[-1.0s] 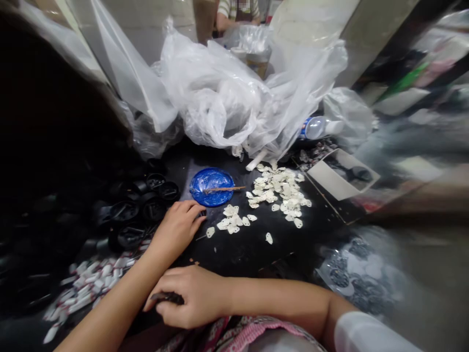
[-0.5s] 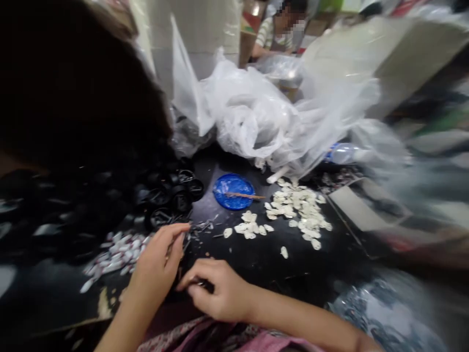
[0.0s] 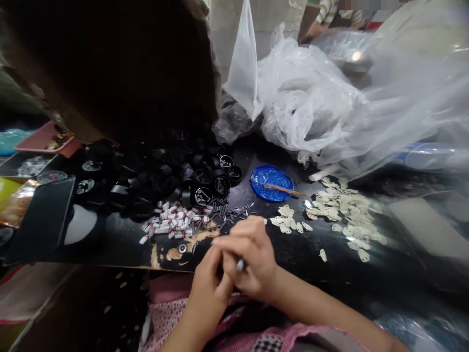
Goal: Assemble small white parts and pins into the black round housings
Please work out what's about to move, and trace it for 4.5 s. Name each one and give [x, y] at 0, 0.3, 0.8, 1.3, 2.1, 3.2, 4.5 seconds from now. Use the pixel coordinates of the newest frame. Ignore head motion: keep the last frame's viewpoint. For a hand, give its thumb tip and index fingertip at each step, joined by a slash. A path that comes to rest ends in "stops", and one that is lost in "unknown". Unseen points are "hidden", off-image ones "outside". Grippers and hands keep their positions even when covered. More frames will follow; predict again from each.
small dark metal hand tool: [240, 265] [241, 241] [249, 224] [239, 241] [210, 207] [226, 226] [246, 232]
black round housing: hidden hidden [204, 221] [217, 245] [164, 232] [191, 243] [206, 238]
left hand: [223, 255]/[230, 240] [201, 209]/[199, 192] [205, 233]/[204, 223] [213, 259]/[206, 232] [167, 234]/[164, 227] [192, 245]/[191, 238] [207, 238]/[205, 227]
right hand: [224, 257]/[212, 247] [238, 238]/[228, 235] [240, 223]/[231, 219] [222, 247]/[219, 236] [208, 214]/[210, 212] [227, 232]/[223, 229] [227, 234]/[229, 231]

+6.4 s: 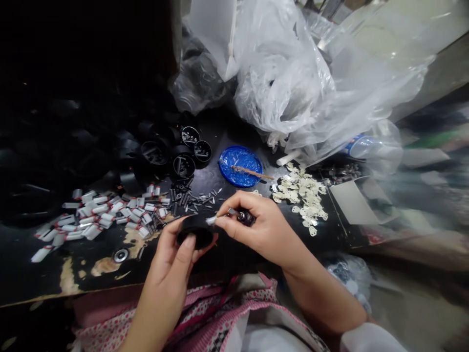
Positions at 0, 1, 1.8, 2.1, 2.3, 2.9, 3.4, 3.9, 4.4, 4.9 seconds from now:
small dark metal hand tool: [242, 216] [165, 222] [203, 232] [205, 237] [205, 238] [207, 248] [215, 247] [211, 249] [193, 247] [215, 206]
black round housing: [196, 232] [119, 254] [158, 235] [157, 238] [157, 241] [168, 257] [172, 262] [172, 252] [167, 250] [169, 245]
left hand: [194, 231]/[191, 215] [121, 248]/[127, 235] [158, 236]/[158, 231] [158, 237]/[161, 224] [158, 240]/[160, 227] [164, 251]/[166, 238] [170, 252]/[177, 238] [169, 242]/[174, 231] [162, 250]/[165, 235] unknown
right hand: [214, 221]/[218, 220] [163, 231]/[167, 222] [179, 238]/[177, 230] [182, 237]/[182, 232] [183, 239]/[181, 235] [181, 253]/[179, 250] [182, 264]/[186, 261] [194, 254]/[189, 246] [196, 250]/[192, 261] [215, 206]/[213, 208]

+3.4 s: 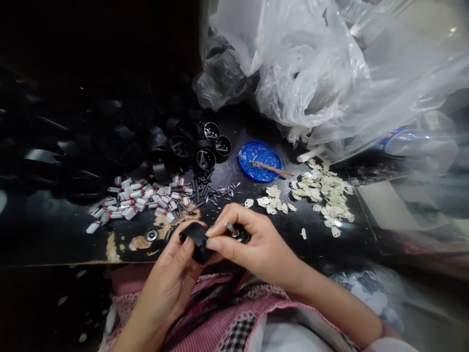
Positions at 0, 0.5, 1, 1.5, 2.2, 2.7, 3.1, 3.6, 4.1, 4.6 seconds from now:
small dark metal hand tool: [237, 231] [232, 235] [215, 231] [233, 198] [230, 222] [233, 231] [225, 235] [270, 198] [245, 227] [231, 237]
black round housing: [196, 242] [195, 235] [191, 233] [192, 229] [194, 223] [210, 222] [213, 228] [211, 225] [210, 218] [211, 220]
left hand: [195, 233]/[200, 223] [193, 226]/[197, 216] [187, 232]/[189, 220] unknown
right hand: [208, 243]/[211, 241] [216, 237]/[212, 229] [219, 233]/[214, 243] [233, 197]/[231, 200] [216, 222]/[216, 222] [221, 225]/[218, 230] [219, 231]/[219, 236] [269, 197]/[266, 198] [231, 229]/[233, 231] [224, 233]/[222, 235]

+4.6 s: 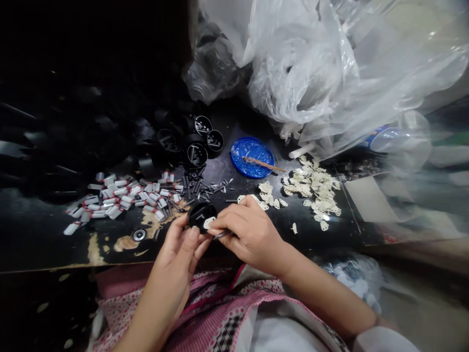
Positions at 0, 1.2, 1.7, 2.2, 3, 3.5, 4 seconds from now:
small dark metal hand tool: [223, 234] [221, 261] [282, 279] [207, 213] [177, 186] [179, 202] [181, 201]
black round housing: [202, 217] [87, 295] hidden hidden hidden hidden hidden
black round housing: hidden [39, 182] [20, 195] [114, 237] [112, 231] [109, 227] [99, 214]
flat cream plastic plate: [209, 223] [92, 300] hidden hidden hidden hidden hidden
left hand: [195, 225]/[192, 213] [114, 290]/[110, 273] [86, 196]/[45, 168] [109, 226]/[134, 217] [131, 227]/[128, 219] [130, 222]/[130, 209] [128, 210]/[129, 201]
right hand: [216, 230]/[213, 232] [189, 264]/[183, 267] [202, 289]/[184, 279] unknown

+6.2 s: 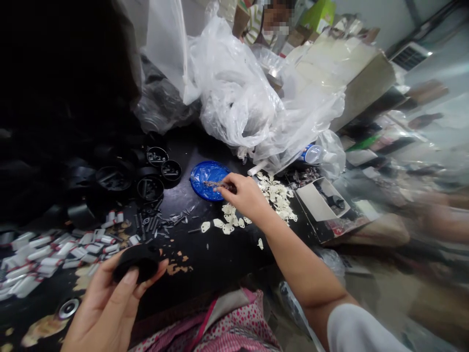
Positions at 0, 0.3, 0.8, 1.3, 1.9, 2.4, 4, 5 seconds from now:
small dark metal hand tool: [228, 187] [217, 211] [199, 241] [196, 263] [164, 226] [163, 263] [156, 295] [175, 242]
black round housing: [137, 264] [155, 260] [151, 268] [158, 299] [106, 298] [110, 275] [117, 300] [93, 292]
small white part with red band: [217, 189] [190, 224] [164, 254] hidden hidden hidden hidden hidden
left hand: [131, 266]/[129, 248] [150, 261]/[155, 248] [144, 268]/[151, 252] [147, 294]/[154, 274] [103, 295]/[110, 281] [108, 276]/[113, 260] [110, 290]/[117, 273] [96, 299]/[86, 275]
right hand: [218, 188]/[224, 191] [196, 217]/[202, 221] [167, 254]/[173, 252] [166, 289]/[168, 289] [161, 228]/[163, 227] [141, 270]/[138, 264] [137, 300]/[131, 291] [162, 250]/[158, 252]

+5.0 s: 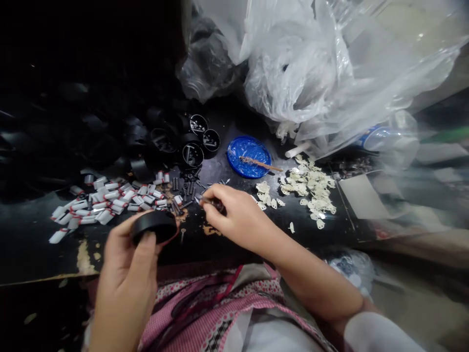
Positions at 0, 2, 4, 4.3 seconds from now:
small dark metal hand tool: [215, 204] [242, 208] [197, 264] [190, 245]
black round housing: [154, 229] [194, 222] [168, 249] hidden
left hand: [157, 234]/[148, 215] [190, 233]/[185, 215] [166, 254]/[162, 243] [1, 341]/outside
right hand: [204, 209]/[199, 210] [234, 207]/[230, 208] [179, 269]/[180, 270] [169, 254]/[165, 259]

